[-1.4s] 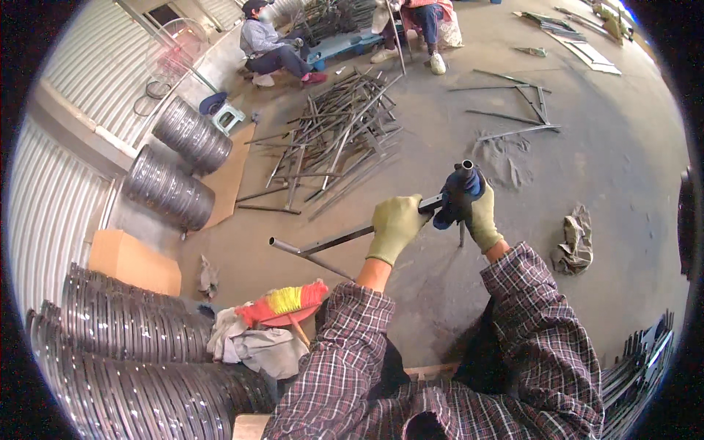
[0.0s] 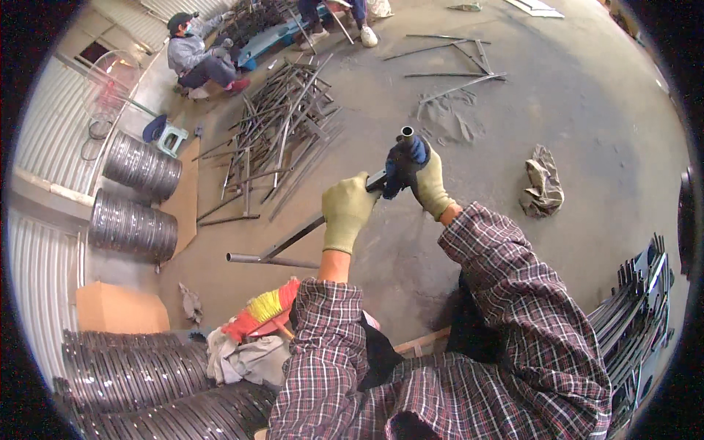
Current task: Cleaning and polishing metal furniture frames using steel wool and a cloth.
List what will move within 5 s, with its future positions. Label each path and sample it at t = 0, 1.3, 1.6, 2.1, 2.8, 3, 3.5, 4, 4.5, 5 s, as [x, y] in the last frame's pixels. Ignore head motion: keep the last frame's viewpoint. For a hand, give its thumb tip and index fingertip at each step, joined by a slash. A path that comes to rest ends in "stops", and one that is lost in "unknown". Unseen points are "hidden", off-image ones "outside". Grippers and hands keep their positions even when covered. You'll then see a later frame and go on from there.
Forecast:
H-shaped metal tube frame: [316, 223] [351, 193] [329, 208] [332, 210] [340, 197] [322, 183] [230, 305] [252, 376] [265, 376] [257, 339]
blue cloth: [404, 165] [403, 161] [403, 161] [408, 164] [388, 163] [365, 119] hidden hidden [581, 13] [166, 412]
left hand: [378, 190]/[365, 185] [333, 180]/[287, 148] [241, 386]/[126, 329] [235, 394]/[148, 350] [351, 204]/[333, 188] [328, 188]/[314, 175] [233, 258]/[242, 232] [259, 344]/[265, 325] [276, 346]/[278, 329] [303, 294]/[314, 283]
right hand: [397, 146]/[399, 133] [399, 142]/[398, 141] [399, 141]/[400, 142] [388, 155]/[389, 152] [378, 146]/[380, 133] [360, 141]/[362, 91] unknown

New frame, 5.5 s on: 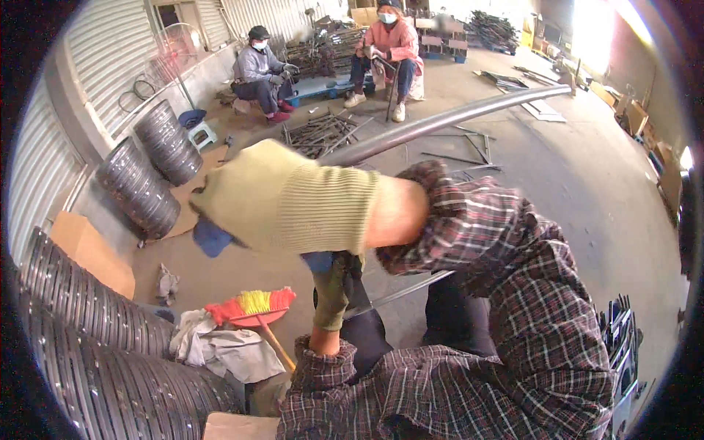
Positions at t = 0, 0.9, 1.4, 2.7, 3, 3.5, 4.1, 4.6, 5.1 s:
H-shaped metal tube frame: [354, 280] [312, 242] [336, 250] [329, 244] [329, 246] [333, 249] [332, 245] [322, 229] [327, 223]
blue cloth: [218, 235] [533, 85] [545, 106] [545, 108] [547, 109] [551, 110] [547, 110] [544, 108] [498, 93]
left hand: [342, 254]/[349, 240] [322, 250]/[336, 243] [345, 253]/[355, 247] [338, 258]/[351, 249] [339, 258]/[351, 249] [347, 256]/[355, 248] [347, 251]/[355, 249] [327, 222]/[335, 217] [313, 218]/[327, 222]
right hand: [245, 224]/[228, 210] [527, 80]/[526, 55] [547, 100]/[548, 81] [547, 99]/[547, 79] [554, 102]/[554, 79] [552, 107]/[552, 80] [549, 102]/[548, 80] [543, 103]/[541, 79] [434, 124]/[418, 111]

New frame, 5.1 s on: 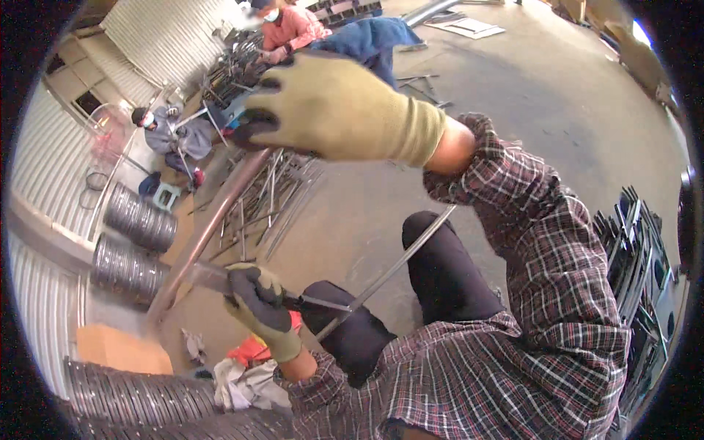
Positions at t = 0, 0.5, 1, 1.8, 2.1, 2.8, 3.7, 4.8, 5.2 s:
H-shaped metal tube frame: [236, 284] [254, 269] [311, 301] [291, 305] [291, 299] [269, 247] [254, 261] [244, 272] [277, 307]
blue cloth: [361, 46] [516, 25] [266, 266] [231, 264] [231, 243] outside [310, 110] [261, 167] [201, 307]
left hand: [231, 278]/[249, 272] [234, 256]/[249, 250] [256, 275]/[255, 266] [246, 254]/[256, 254] [248, 260]/[259, 254] [266, 241]/[269, 227] [272, 262]/[274, 249] [263, 261]/[265, 250] [244, 290]/[254, 273]
right hand: [300, 125]/[275, 124] outside [248, 227]/[221, 214] [223, 244]/[181, 232] [251, 227]/[203, 218] outside [301, 112]/[270, 107] [235, 176]/[212, 158] [221, 274]/[196, 269]

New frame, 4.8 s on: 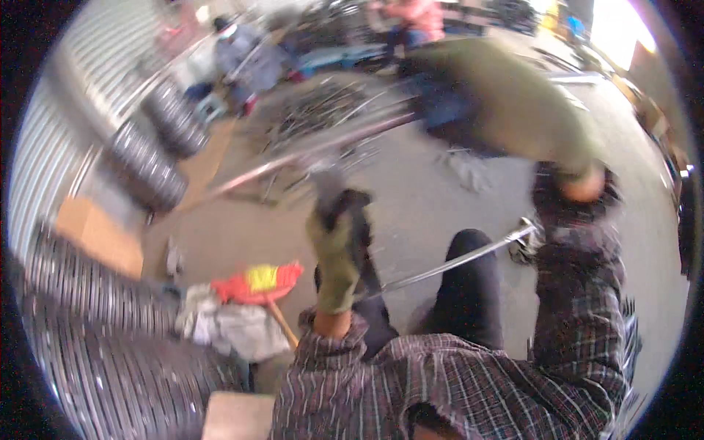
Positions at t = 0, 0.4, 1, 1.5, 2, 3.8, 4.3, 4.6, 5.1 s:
H-shaped metal tube frame: [334, 203] [343, 257] [301, 225] [318, 171] [304, 225] [211, 222] [241, 212] [291, 191] [327, 254]
blue cloth: [445, 110] [274, 219] [585, 192] [471, 253] [524, 191] [542, 227] [578, 202] [462, 241] [559, 207]
left hand: [345, 203]/[348, 193] [305, 225]/[317, 212] [344, 249]/[351, 253] [366, 202]/[379, 217] [344, 263]/[376, 274] [289, 270]/[315, 288] [326, 257]/[350, 274] [392, 217]/[409, 236] [333, 278]/[358, 294]
right hand: [415, 101]/[392, 69] [323, 192]/[289, 172] [599, 180]/[590, 173] [494, 246]/[472, 239] [552, 180]/[538, 179] [567, 210]/[558, 205] [594, 204]/[590, 201] [491, 230]/[482, 217] [579, 204]/[565, 204]

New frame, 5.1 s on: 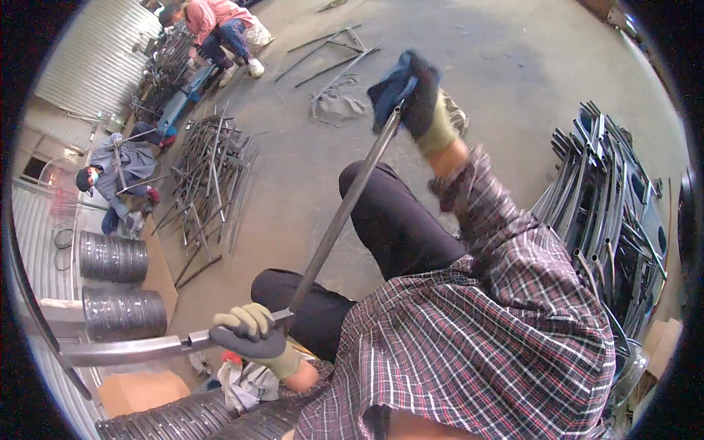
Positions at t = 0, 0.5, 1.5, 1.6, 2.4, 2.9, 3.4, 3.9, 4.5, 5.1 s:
H-shaped metal tube frame: [154, 348] [164, 356] [241, 280] [243, 280] [187, 287] [164, 320] [195, 278] [194, 320] [197, 318] [202, 320]
blue cloth: [394, 88] [463, 73] [309, 320] [310, 320] [335, 233] [401, 99] [283, 41] [117, 204] outside outside
left hand: [215, 332]/[244, 327] [226, 347]/[249, 347] [279, 342]/[279, 333] [255, 342]/[258, 334] [153, 298]/[179, 277] [140, 328]/[157, 296] [189, 283]/[209, 268] [210, 320]/[227, 294] [210, 321]/[227, 299] [213, 326]/[230, 303]
right hand: [416, 65]/[398, 79] [477, 62]/[458, 57] [315, 323]/[310, 314] [317, 322]/[313, 314] [342, 242]/[337, 241] [407, 98]/[404, 91] [320, 41]/[311, 18] [135, 270]/[118, 273] outside outside

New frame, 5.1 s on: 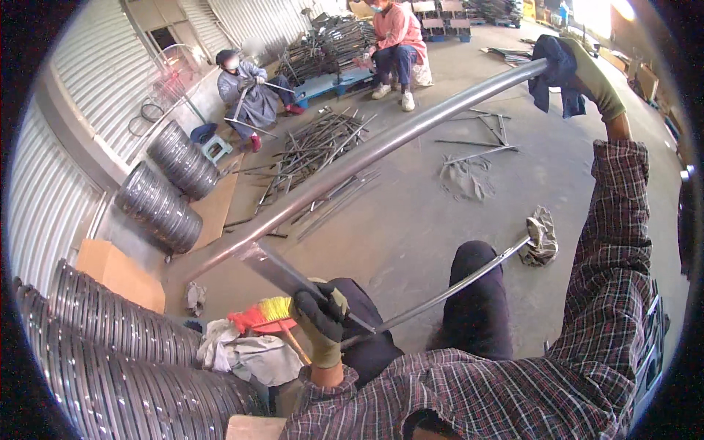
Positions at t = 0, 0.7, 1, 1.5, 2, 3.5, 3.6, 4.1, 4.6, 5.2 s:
H-shaped metal tube frame: [300, 286] [304, 289] [305, 278] [326, 250] [319, 270] [526, 160] [558, 162] hidden [661, 329] [650, 352]
blue cloth: [556, 73] [559, 72] [548, 68] [475, 48] [226, 226] [576, 332] [590, 337] [633, 371] [616, 388] [606, 396]
left hand: [298, 296]/[325, 287] [303, 298]/[328, 287] [301, 290]/[326, 278] [315, 268]/[340, 261] [310, 274]/[323, 265] [500, 157]/[521, 158] [508, 167]/[530, 166] [448, 200]/[461, 204] [428, 218]/[441, 223] [404, 230]/[417, 233]
right hand: [550, 72]/[549, 38] [570, 43]/[552, 47] [569, 42]/[537, 41] [423, 98]/[410, 51] [196, 253]/[198, 238] [541, 298]/[555, 287] [561, 302]/[578, 287] [650, 351]/[655, 348] [637, 364]/[637, 367] [628, 381]/[626, 391]

